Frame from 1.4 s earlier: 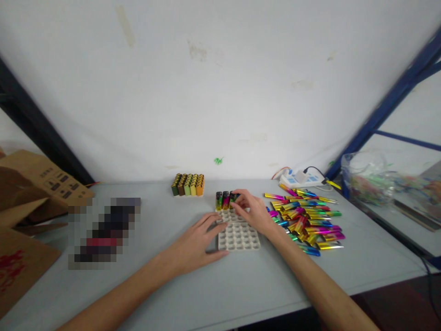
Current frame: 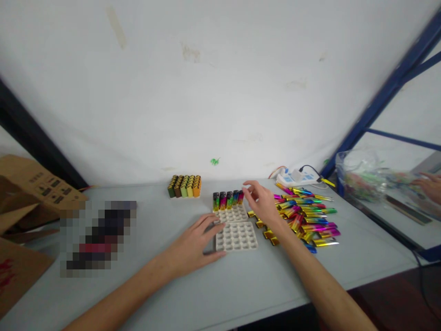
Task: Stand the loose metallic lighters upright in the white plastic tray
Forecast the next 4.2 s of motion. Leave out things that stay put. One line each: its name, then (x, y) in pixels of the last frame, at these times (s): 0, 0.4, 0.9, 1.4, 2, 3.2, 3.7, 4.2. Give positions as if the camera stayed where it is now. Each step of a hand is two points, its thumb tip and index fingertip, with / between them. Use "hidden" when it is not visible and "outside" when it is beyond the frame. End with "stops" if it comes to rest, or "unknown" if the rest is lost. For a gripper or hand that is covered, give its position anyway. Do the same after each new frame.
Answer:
pink-gold metallic lighter: (277, 197) (277, 197) (263, 192) (262, 178) (257, 187) (237, 199) stops
pink-gold metallic lighter: (284, 188) (284, 188) (284, 188) (284, 188) (284, 188) (284, 188) (282, 187) (273, 187)
right hand: (244, 190)/(243, 186) (270, 193)/(267, 190) (261, 194)/(260, 192) (262, 180)/(259, 179) (250, 186)/(252, 188) (236, 196)/(240, 192) (284, 191)/(282, 188) (276, 190)/(276, 189)

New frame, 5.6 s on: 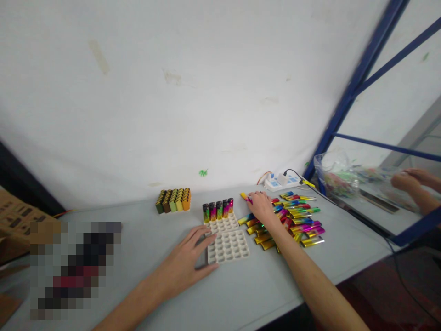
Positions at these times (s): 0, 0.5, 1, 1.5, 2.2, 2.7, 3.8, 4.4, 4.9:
pink-gold metallic lighter: (247, 199) (239, 191) (237, 194) (234, 201) (232, 208) stops
gold metallic lighter: hidden hidden hidden hidden hidden (258, 203) (247, 202) (242, 189) (233, 197)
right hand: (248, 199)/(249, 199) (243, 193)/(241, 187) (238, 195)/(239, 186) (234, 201)/(231, 194) (235, 206)/(232, 200) (252, 205)/(251, 201) (247, 203)/(241, 197) (241, 191)/(242, 180) (234, 201)/(233, 186)

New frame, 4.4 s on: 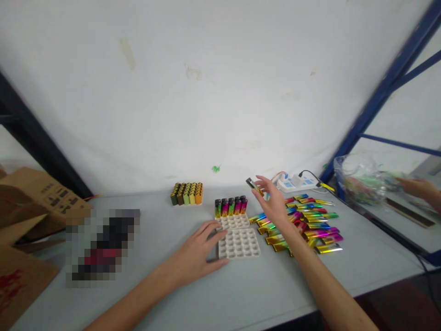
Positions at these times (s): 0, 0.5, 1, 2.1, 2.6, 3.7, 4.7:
gold metallic lighter: (254, 187) (246, 195) (231, 210) (218, 214) stops
blue-gold metallic lighter: hidden hidden (269, 198) (269, 198) (269, 198) (248, 189) (247, 190)
left hand: (224, 259)/(230, 233) (225, 260)/(230, 234) (226, 260)/(229, 234) (227, 258)/(225, 240) stops
right hand: (254, 189)/(256, 178) (247, 198)/(246, 183) (235, 208)/(230, 201) (225, 217)/(217, 207) (271, 190)/(272, 187) (251, 190)/(255, 181) (249, 192)/(242, 187)

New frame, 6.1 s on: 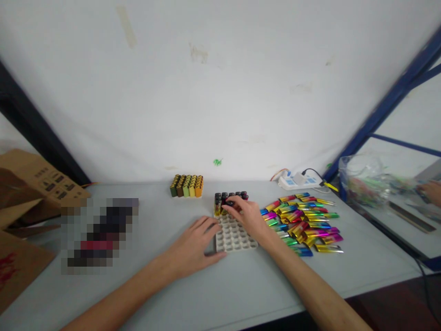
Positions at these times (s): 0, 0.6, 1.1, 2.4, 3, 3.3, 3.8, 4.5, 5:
red-gold metallic lighter: hidden hidden hidden (276, 203) (262, 194) (253, 199) (234, 204) stops
right hand: (224, 207)/(225, 203) (224, 208)/(223, 203) (251, 189)/(249, 192) (271, 206)/(270, 204) (258, 189)/(259, 191) (247, 197)/(250, 194) (236, 202)/(235, 198) (236, 207)/(229, 199) (238, 203)/(230, 200)

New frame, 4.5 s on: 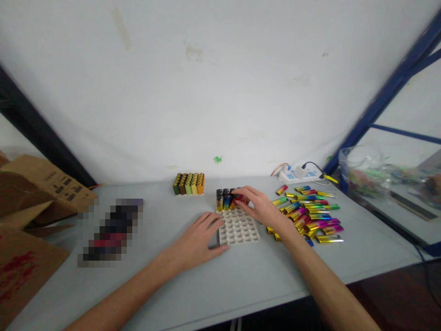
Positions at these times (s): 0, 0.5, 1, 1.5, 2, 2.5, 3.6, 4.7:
red-gold metallic lighter: (281, 190) (281, 190) (277, 191) (253, 193) (257, 181) (250, 186) (240, 200) (240, 200)
blue-gold metallic lighter: hidden hidden (258, 208) (258, 208) (258, 208) (258, 208) (258, 208) (254, 199)
right hand: (237, 202)/(230, 195) (239, 199)/(231, 195) (272, 190)/(272, 188) (253, 193)/(249, 188) (258, 185)/(256, 171) (252, 186)/(252, 181) (245, 196)/(240, 191) (254, 200)/(254, 196)

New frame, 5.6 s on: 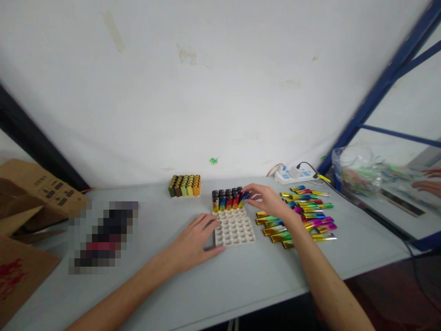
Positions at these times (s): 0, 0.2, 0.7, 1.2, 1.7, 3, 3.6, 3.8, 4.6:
pink-gold metallic lighter: hidden hidden hidden (272, 204) (256, 186) (219, 208) stops
right hand: (246, 200)/(242, 193) (246, 201)/(243, 193) (249, 192)/(247, 190) (267, 216)/(265, 212) (256, 189)/(253, 186) (217, 210)/(217, 205) (219, 209)/(213, 203) (221, 209)/(216, 205) (219, 206)/(212, 201)

